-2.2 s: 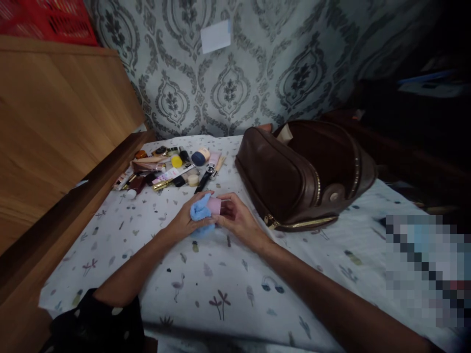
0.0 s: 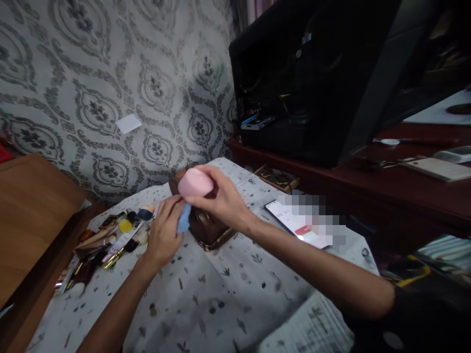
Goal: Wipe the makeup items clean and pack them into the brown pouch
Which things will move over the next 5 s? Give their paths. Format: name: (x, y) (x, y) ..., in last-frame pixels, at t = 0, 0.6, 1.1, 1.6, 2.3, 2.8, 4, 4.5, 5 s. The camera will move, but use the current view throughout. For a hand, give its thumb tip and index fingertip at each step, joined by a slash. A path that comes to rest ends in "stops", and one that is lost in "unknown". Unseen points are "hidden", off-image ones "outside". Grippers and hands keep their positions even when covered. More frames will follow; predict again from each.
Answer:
blue cloth: (183, 219) (192, 224) (190, 227) (189, 225) (152, 253) (139, 264) (142, 302) (161, 261) (150, 274)
black bottle with silver cap: (133, 218) (133, 218) (133, 218) (133, 218) (133, 218) (133, 218) (172, 245) (178, 247) (174, 251)
left hand: (180, 222)/(189, 204) (184, 227)/(196, 204) (184, 227)/(194, 205) (184, 226)/(193, 205) (158, 251)/(153, 251) (127, 241)/(133, 231) (153, 272)/(156, 251) (170, 262)/(166, 245) (163, 278)/(158, 266)
right hand: (186, 200)/(192, 172) (188, 195)/(191, 190) unknown

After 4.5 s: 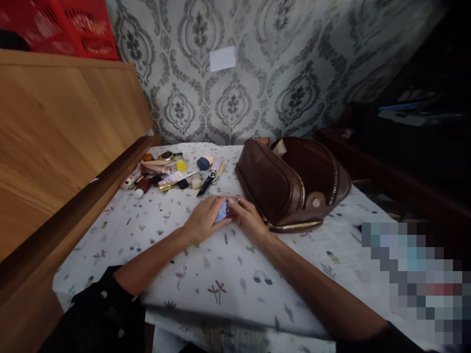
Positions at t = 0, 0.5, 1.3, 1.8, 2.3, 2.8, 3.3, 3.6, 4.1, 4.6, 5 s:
blue cloth: (222, 212) (202, 215) (194, 213) (214, 215) (206, 216) (219, 206) (205, 214) (207, 212) (211, 211) (211, 217) (203, 213)
black bottle with silver cap: (230, 208) (223, 209) (225, 202) (228, 208) (226, 206) (230, 201) (223, 203) (227, 205) (225, 203) (225, 198) (216, 200)
left hand: (231, 218)/(231, 200) (214, 225)/(210, 213) (205, 199)/(199, 210) (220, 228)/(224, 198) (217, 219)/(208, 215) (219, 215)/(222, 191) (213, 218)/(204, 215) (215, 211)/(208, 206) (219, 220)/(216, 205) (221, 213)/(209, 222) (207, 199)/(208, 191)
right hand: (229, 200)/(228, 204) (229, 199)/(229, 198) (227, 200)/(230, 197) (223, 203)/(225, 207) (226, 201)/(226, 197) (223, 204)/(226, 203) (222, 206)/(225, 201) stops

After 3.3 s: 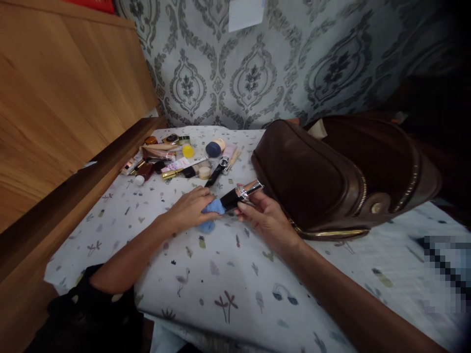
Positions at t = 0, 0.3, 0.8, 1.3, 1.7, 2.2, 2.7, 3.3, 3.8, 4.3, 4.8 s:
blue cloth: (213, 210) (215, 208) (220, 206) (221, 215) (211, 209) (210, 216) stops
left hand: (223, 215)/(212, 210) (226, 208)/(217, 200) (230, 218)/(227, 200) (235, 212)/(218, 221) (216, 192)/(218, 183) (225, 203)/(228, 192) (224, 198)/(219, 193) stops
right hand: (237, 204)/(239, 196) (236, 201)/(244, 203) (234, 207)/(235, 201) (236, 205)/(232, 197) (236, 205)/(233, 204) (228, 216)/(230, 216) (226, 218)/(226, 203) (229, 216)/(232, 203) (227, 219)/(227, 201) (239, 204)/(229, 199) (238, 207)/(232, 206)

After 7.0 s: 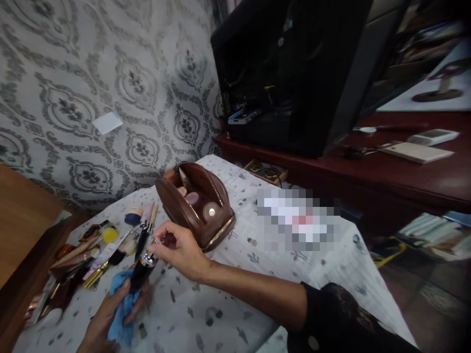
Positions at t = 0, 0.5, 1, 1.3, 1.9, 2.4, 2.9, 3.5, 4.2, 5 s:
blue cloth: (122, 306) (126, 274) (162, 248) (162, 265) (171, 273) (170, 274) (170, 275) (153, 274) (140, 265) (116, 241)
black bottle with silver cap: (144, 267) (148, 237) (186, 168) (185, 175) (184, 178) stops
small jar with yellow lid: (110, 235) (110, 235) (110, 235) (110, 235) (110, 235) (110, 235) (110, 235) (110, 235) (110, 235) (122, 242)
left hand: (135, 276)/(144, 278) (139, 250)/(140, 239) (174, 228)/(172, 226) (174, 247)/(176, 245) (183, 256)/(185, 256) (181, 255)/(182, 254) (180, 257)/(182, 255) (159, 251)/(167, 254) (133, 247)/(146, 245) (116, 234)/(110, 229)
right hand: (143, 249)/(156, 242) (154, 224)/(163, 212) (187, 161)/(182, 154) (188, 171)/(182, 168) (186, 178)/(182, 176) (187, 179)/(184, 175) (184, 179)/(181, 175) (149, 231)/(163, 232) (146, 263)/(149, 268) (149, 259)/(155, 264)

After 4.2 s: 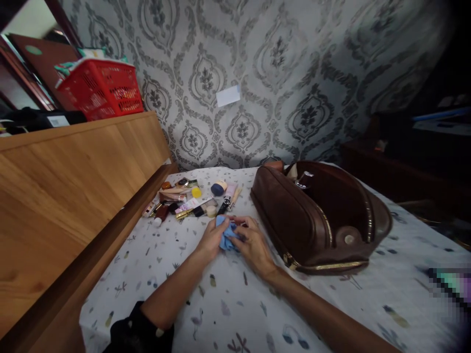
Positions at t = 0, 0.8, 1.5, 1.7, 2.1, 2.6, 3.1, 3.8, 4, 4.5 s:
blue cloth: (227, 233) (200, 199) (208, 232) (221, 254) (224, 243) (222, 245) stops
small jar with yellow lid: (197, 192) (206, 203) (219, 217) (233, 237) (234, 236) (231, 244) (230, 240) (228, 243) (227, 242) (231, 238)
left hand: (231, 217)/(233, 220) (202, 194)/(199, 187) (220, 216)/(218, 207) (233, 234)/(229, 226) (227, 234)/(225, 219) (225, 230)/(225, 234) (222, 242)/(226, 223) (226, 234)/(226, 228) (220, 227)/(224, 229) (232, 247)/(230, 225)
right hand: (230, 235)/(232, 241) (230, 232)/(235, 241) (230, 239)/(229, 216) (231, 243)/(224, 223) (232, 245)/(230, 235) (231, 250)/(226, 234) (226, 244)/(227, 241) (225, 248)/(229, 242) (224, 249)/(228, 240) (234, 235)/(231, 231)

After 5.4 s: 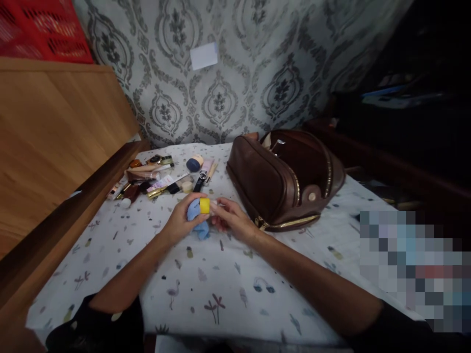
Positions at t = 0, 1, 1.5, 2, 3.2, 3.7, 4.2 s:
blue cloth: (197, 218) (197, 219) hidden hidden (267, 195) stops
small jar with yellow lid: (207, 206) (214, 211) (218, 211) (255, 179) hidden hidden hidden
left hand: (208, 213)/(206, 198) (200, 199)/(197, 197) unknown
right hand: (210, 204)/(210, 208) (208, 222)/(206, 209) (214, 235)/(208, 203) (237, 197)/(243, 172) (274, 178)/(271, 176) (279, 177)/(276, 171) (282, 187)/(270, 178)

